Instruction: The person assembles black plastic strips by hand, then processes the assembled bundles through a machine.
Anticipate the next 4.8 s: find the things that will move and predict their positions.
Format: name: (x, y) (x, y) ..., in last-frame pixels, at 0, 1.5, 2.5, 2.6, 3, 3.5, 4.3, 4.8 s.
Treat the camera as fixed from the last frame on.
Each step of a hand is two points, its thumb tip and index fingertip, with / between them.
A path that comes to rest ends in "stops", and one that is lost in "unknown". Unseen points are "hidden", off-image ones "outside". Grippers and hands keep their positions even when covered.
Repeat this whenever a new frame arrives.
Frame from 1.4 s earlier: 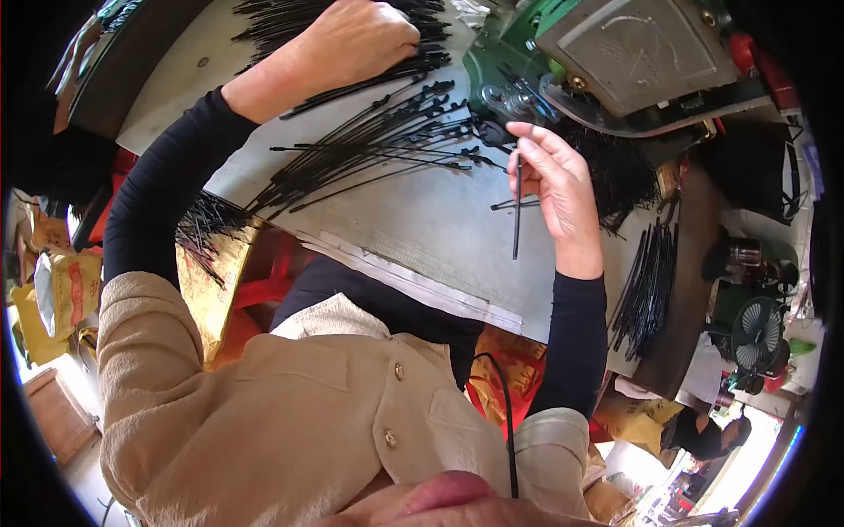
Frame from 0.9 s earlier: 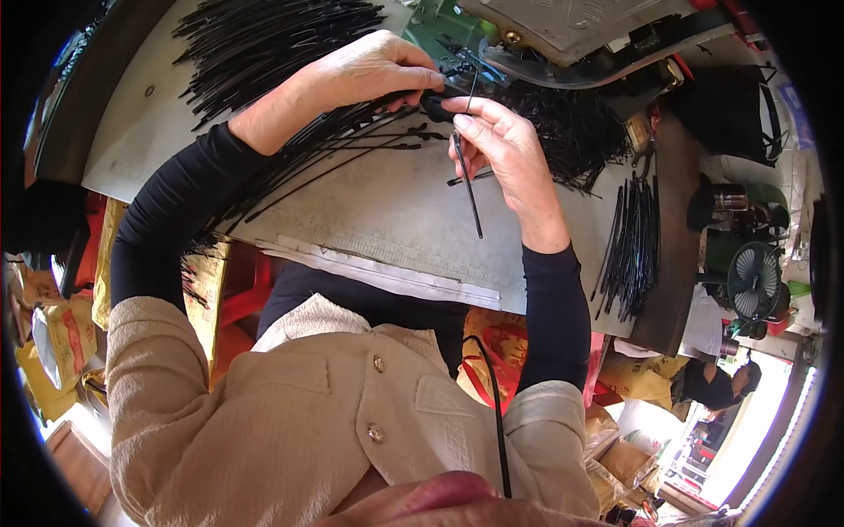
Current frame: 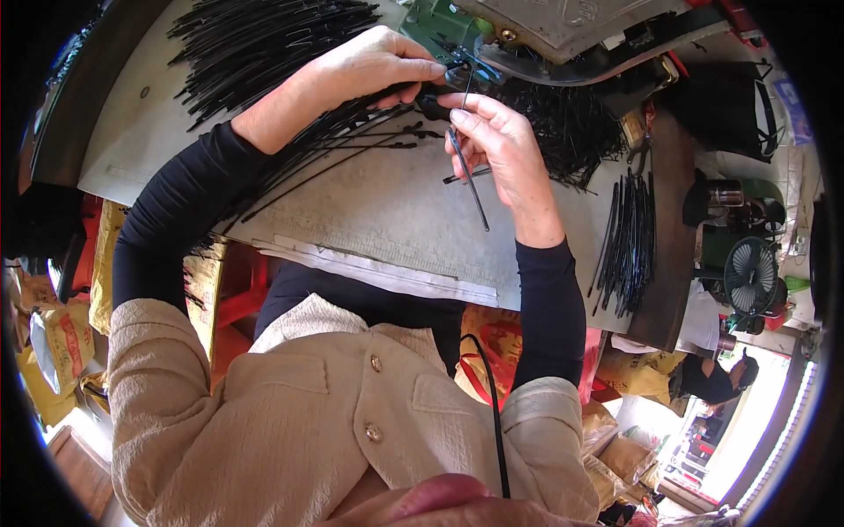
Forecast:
black hinged rib assembly: (467, 174) (472, 173) (461, 88) (461, 89) (478, 103) (478, 64) stops
long black strip: (363, 101) (361, 98) (366, 128) (366, 128) (379, 108) (389, 62) stops
left hand: (446, 70)/(435, 84) (445, 67)/(439, 82) (444, 106)/(431, 113) (441, 107)/(427, 114) (443, 108)/(422, 126) (441, 50)/(432, 67) stops
right hand: (457, 112)/(441, 105) (462, 109)/(442, 104) (450, 124)/(438, 117) (455, 119)/(446, 112) (495, 105)/(470, 91) (521, 80)/(506, 75) stops

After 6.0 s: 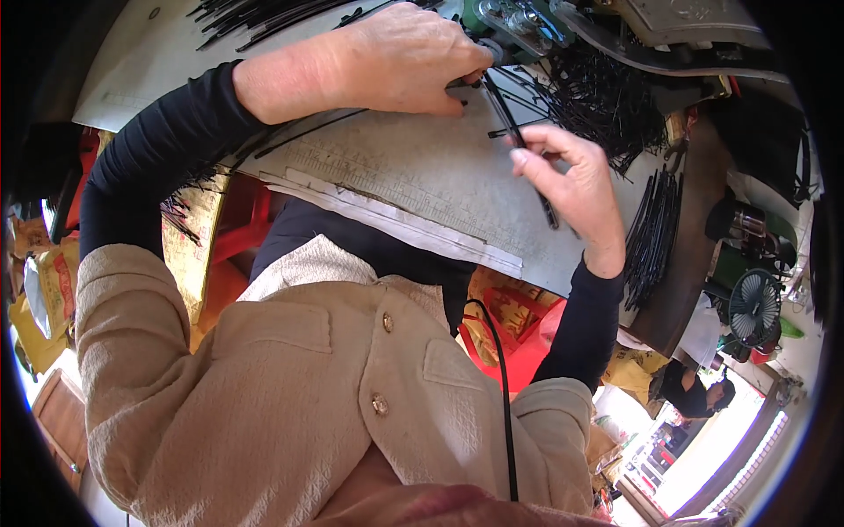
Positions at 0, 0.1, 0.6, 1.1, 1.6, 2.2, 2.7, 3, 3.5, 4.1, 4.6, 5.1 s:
black hinged rib assembly: (518, 145) (500, 156) (508, 143) (493, 126) (499, 120) (501, 111) (501, 108) (506, 118) (506, 112) (489, 110) (645, 223) (637, 222)
thin black rod: hidden hidden (365, 68) (400, 55) (407, 56) (410, 54) (416, 57) (440, 75) (443, 70) (428, 73) hidden hidden
left hand: (461, 101)/(459, 78) (457, 84)/(457, 64) (463, 46)/(458, 36) (495, 17)/(505, 20) (512, 14)/(519, 15) (533, 9)/(531, 10) (531, 11)/(512, 26) (534, 19)/(519, 39) (533, 17)/(510, 41) (541, 20)/(510, 42) (455, 6)/(437, 14) (442, 57)/(431, 66)
right hand: (517, 155)/(515, 138) (501, 162)/(496, 145) (502, 118)/(491, 103) (495, 95)/(483, 67) (506, 86)/(494, 60) (513, 74)/(504, 51) (523, 62)/(513, 57) (526, 56)/(517, 51) (524, 47)/(514, 44) (530, 39)/(514, 49) (650, 183)/(646, 170) (625, 240)/(641, 234)

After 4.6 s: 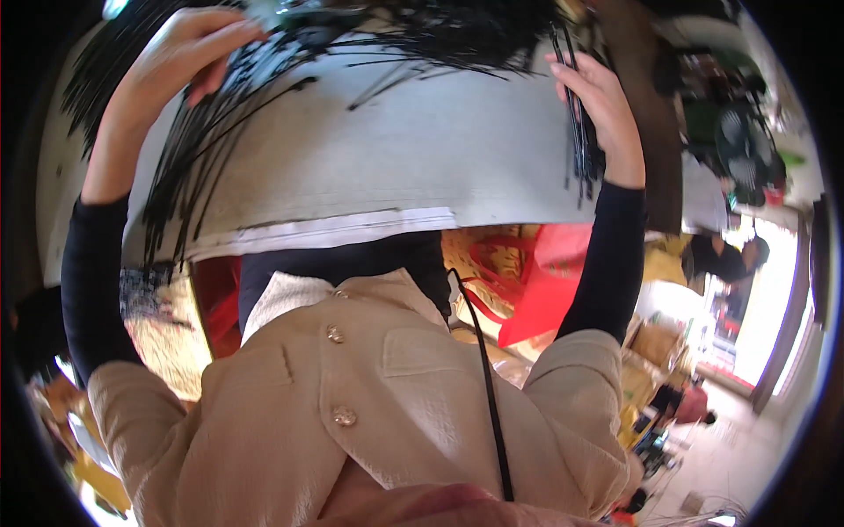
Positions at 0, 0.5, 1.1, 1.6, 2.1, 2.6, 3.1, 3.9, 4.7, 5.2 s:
bundle of assembled black ribs: (587, 138) (587, 138) (584, 122) (578, 121) (590, 130) (573, 188) (590, 188) (620, 100) (651, 124) (642, 366)
left hand: (255, 27)/(257, 40) (273, 74)/(274, 85) (288, 119)/(291, 127) (306, 135)/(306, 140) (424, 148)/(410, 150) (576, 260)/(548, 260) (612, 241)/(593, 223) (625, 148)/(608, 103) (604, 158)/(620, 100) (597, 224)/(621, 174)
right hand: (556, 68)/(549, 59) (570, 139)/(584, 126) (617, 106)/(624, 103) (566, 120)/(608, 97) (585, 140)/(620, 126) (569, 208)/(595, 181) (558, 226)/(615, 193) (561, 126)/(626, 111) (668, 130)/(738, 140) unknown

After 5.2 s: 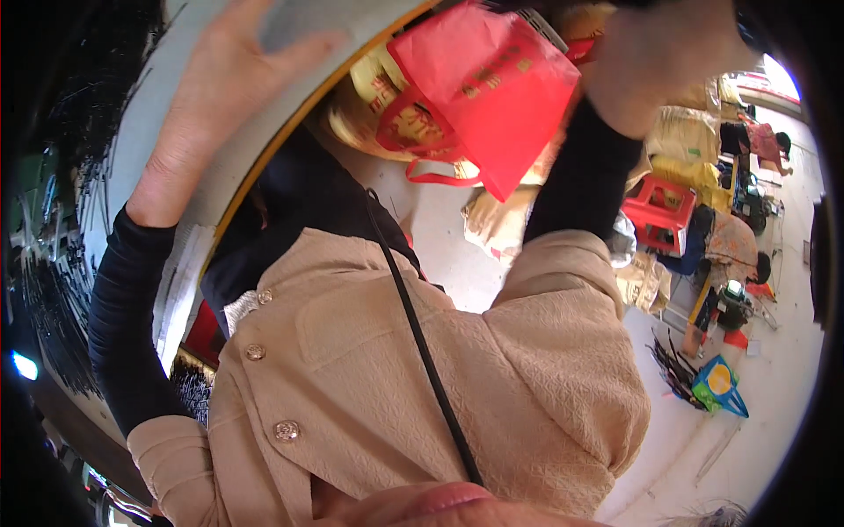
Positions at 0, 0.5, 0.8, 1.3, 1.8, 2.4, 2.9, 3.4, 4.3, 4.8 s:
bundle of assembled black ribs: (676, 146) (704, 231) (621, 275) (606, 260) (593, 238) (581, 229) hidden hidden hidden hidden
red tote bag: (481, 90) (481, 90) (481, 90) (481, 90) (481, 90) (481, 90) (481, 90) (481, 90) (512, 74) (565, 50)
left hand: (339, 25)/outside (327, 75)/(392, 56) (284, 80)/(350, 55) (284, 80)/(336, 61) stops

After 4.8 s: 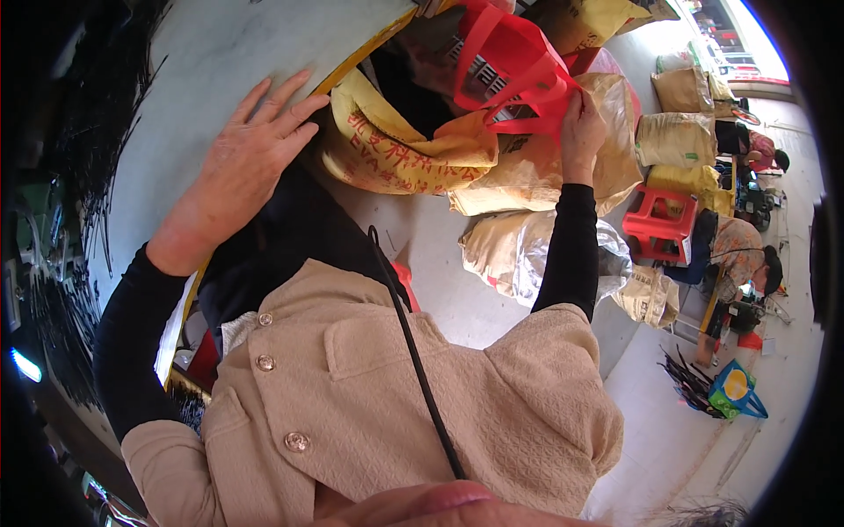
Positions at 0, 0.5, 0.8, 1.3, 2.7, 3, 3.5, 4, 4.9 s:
red tote bag: (517, 66) (523, 64) (559, 59) (533, 56) (549, 84) stops
left hand: (277, 143)/(307, 124) (280, 144)/(306, 123) (296, 161)/(318, 135) (295, 151)/(317, 135) (278, 143)/(304, 126) stops
right hand: (578, 92)/(577, 89) (585, 95)/(593, 94) (638, 118)/(642, 111) (602, 77)/(602, 64) (479, 77)/(466, 65) (409, 153)/(400, 151) (433, 161)/(434, 159) (453, 164)/(459, 156) (421, 146)/(452, 136)

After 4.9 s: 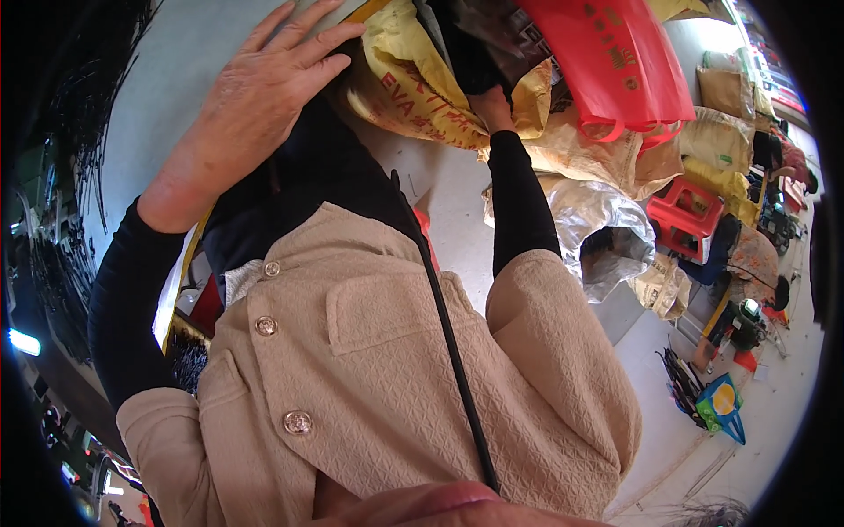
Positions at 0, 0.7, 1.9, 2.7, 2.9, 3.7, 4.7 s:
bunch of black plastic strips: hidden hidden hidden hidden hidden (461, 49) (522, 21)
right hand: (459, 95)/(493, 89) (441, 98)/(455, 72) (445, 84)/(450, 67) (436, 85)/(436, 75) (451, 78)/(453, 69) (449, 64)/(468, 56) outside/(550, 2)

